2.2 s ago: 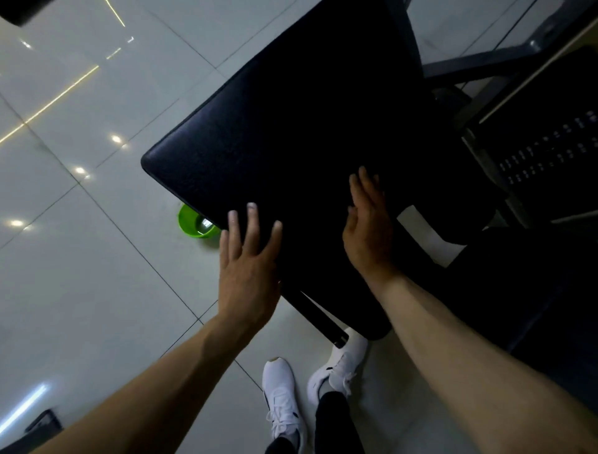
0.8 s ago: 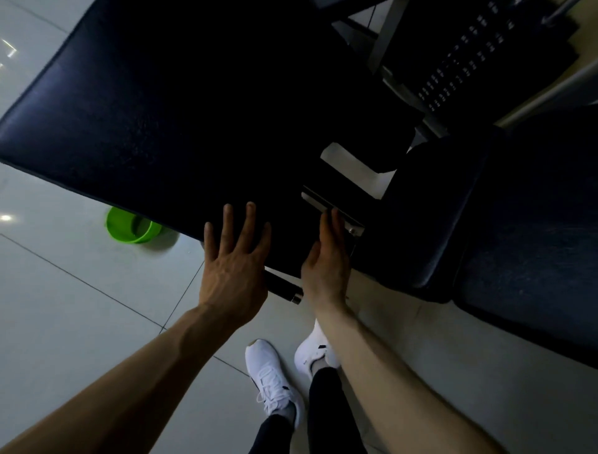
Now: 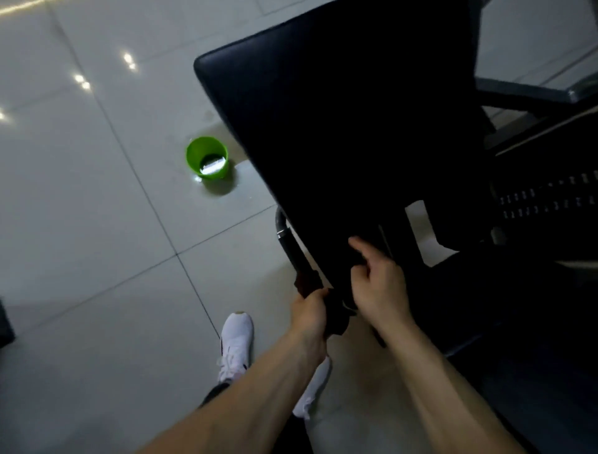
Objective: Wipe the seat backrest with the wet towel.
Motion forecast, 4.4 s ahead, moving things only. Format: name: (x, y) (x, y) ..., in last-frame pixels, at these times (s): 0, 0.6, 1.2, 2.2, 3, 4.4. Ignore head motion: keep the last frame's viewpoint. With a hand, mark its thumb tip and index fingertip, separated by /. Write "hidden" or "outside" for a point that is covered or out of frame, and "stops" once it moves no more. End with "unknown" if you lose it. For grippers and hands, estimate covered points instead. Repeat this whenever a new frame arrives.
dark red towel: (322, 301) (276, 211) (242, 148) (188, 48) (203, 49) (331, 6)
left hand: (330, 298)/(332, 298) (292, 217)/(295, 215) (261, 160)/(257, 150) (202, 67)/(205, 60) (189, 65)/(202, 62) (321, 8)/outside
right hand: (354, 266)/(348, 237) (360, 259)/(340, 220) (295, 153)/(283, 105) (242, 115)/(241, 71) (211, 77)/(241, 67) (318, 39)/(342, 22)

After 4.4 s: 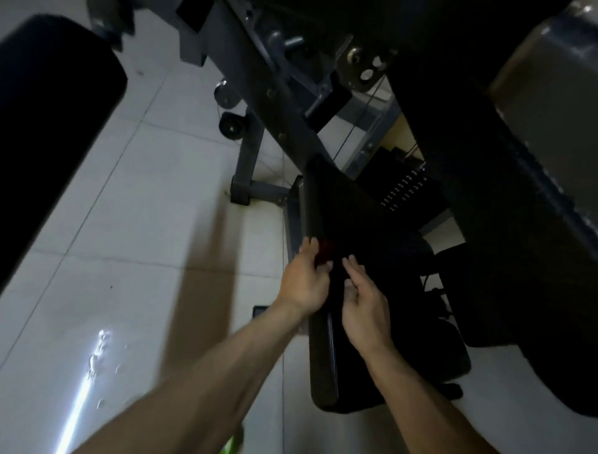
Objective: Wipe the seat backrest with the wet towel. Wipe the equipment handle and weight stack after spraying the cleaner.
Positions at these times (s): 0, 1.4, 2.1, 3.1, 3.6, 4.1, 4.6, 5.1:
dark red towel: (322, 253) (325, 204) (327, 270) (497, 434) outside hidden hidden hidden
left hand: (327, 263)/(314, 239) (329, 214)/(337, 199) (328, 278)/(336, 248) (500, 453)/(516, 422) outside unknown
right hand: (347, 281)/(343, 256) (348, 264)/(350, 253) (368, 330)/(356, 308) (504, 428)/(475, 397) outside outside unknown

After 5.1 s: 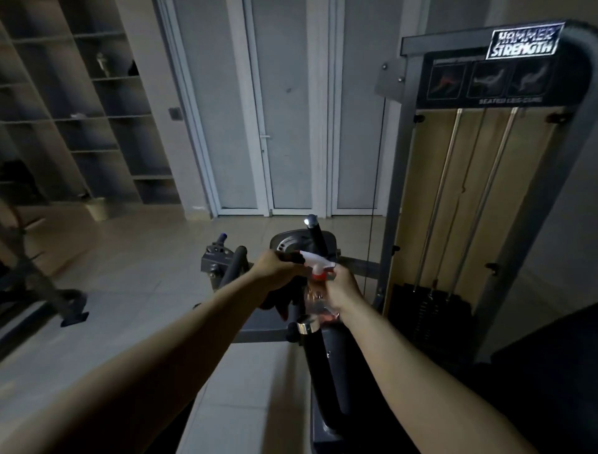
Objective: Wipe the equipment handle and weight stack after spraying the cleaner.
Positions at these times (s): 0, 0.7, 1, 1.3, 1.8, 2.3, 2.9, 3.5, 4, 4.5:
dark red towel: (289, 259) (511, 363) outside outside outside outside outside outside outside outside
clear spray bottle with white and red nozzle: (319, 290) outside outside outside outside outside outside outside outside outside
left hand: (308, 273)/(298, 269) (540, 384)/(534, 377) outside outside outside outside outside outside outside outside
right hand: (319, 265)/(317, 268) (569, 406)/(590, 407) outside outside outside outside outside outside outside outside

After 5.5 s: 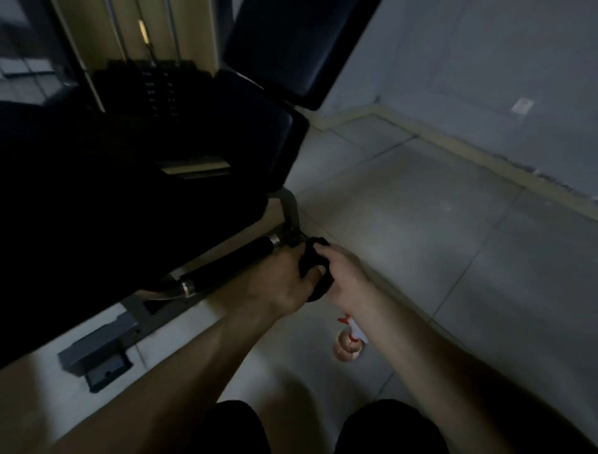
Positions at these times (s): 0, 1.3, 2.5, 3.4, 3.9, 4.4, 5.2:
dark red towel: (316, 268) (211, 272) (222, 274) (272, 259) (251, 277) (211, 311) (280, 233)
left hand: (321, 265)/(319, 254) (167, 294)/(167, 286) (171, 285)/(177, 290) (171, 286)/(170, 287) (172, 286)/(170, 291) (170, 284)/(175, 288) (166, 284)/(169, 288)
right hand: (312, 247)/(309, 247) (224, 269)/(212, 254) (222, 274)/(219, 252) (278, 254)/(292, 241) (254, 271)/(255, 267) (204, 300)/(203, 301) (280, 233)/(279, 223)

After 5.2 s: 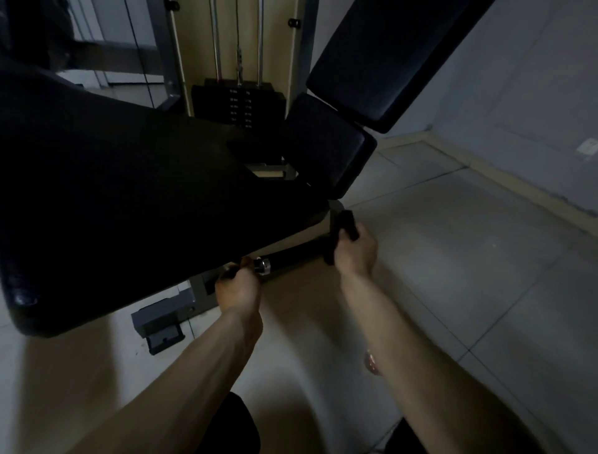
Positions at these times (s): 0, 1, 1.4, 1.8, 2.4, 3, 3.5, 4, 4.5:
dark red towel: (340, 234) (288, 247) (285, 260) (279, 274) (318, 250) (323, 255) (322, 273) (330, 242) (298, 250)
left hand: (246, 262)/(250, 264) (250, 258)/(246, 262) (249, 259)/(249, 261) (271, 268)/(274, 276) (299, 256)/(302, 251) (297, 255)/(303, 247) (284, 269)/(292, 258) (291, 238)/(294, 202) (252, 292)/(268, 268)
right hand: (341, 234)/(340, 226) (294, 247)/(280, 240) (286, 265)/(274, 250) (273, 277)/(260, 274) (326, 242)/(315, 236) (323, 225)/(316, 231) (334, 258)/(342, 255) (326, 241)/(353, 243) (303, 232)/(302, 235)

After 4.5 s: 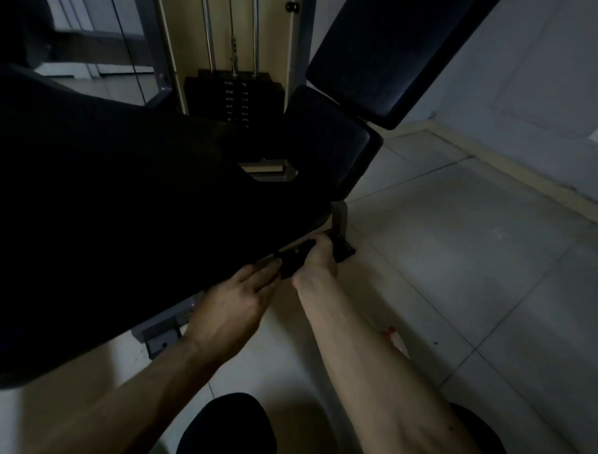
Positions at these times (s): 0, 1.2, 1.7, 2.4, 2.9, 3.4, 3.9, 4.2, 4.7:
dark red towel: (299, 256) (291, 271) (283, 282) (278, 278) (286, 274) (291, 280) (317, 254) (282, 277) (354, 286)
left hand: (250, 305)/(267, 279) (243, 313)/(264, 283) (231, 317)/(253, 286) (236, 311)/(254, 286) (228, 316)/(253, 284) (233, 312)/(253, 285) (241, 308)/(255, 282) (249, 322)/(261, 301) (321, 284)/(352, 300)
right hand: (304, 238)/(303, 241) (300, 246)/(292, 253) (286, 260)/(280, 263) (277, 265)/(272, 267) (269, 261)/(270, 262) (282, 268)/(273, 288) (314, 260)/(324, 239) (282, 279)/(289, 250) (352, 272)/(350, 254)

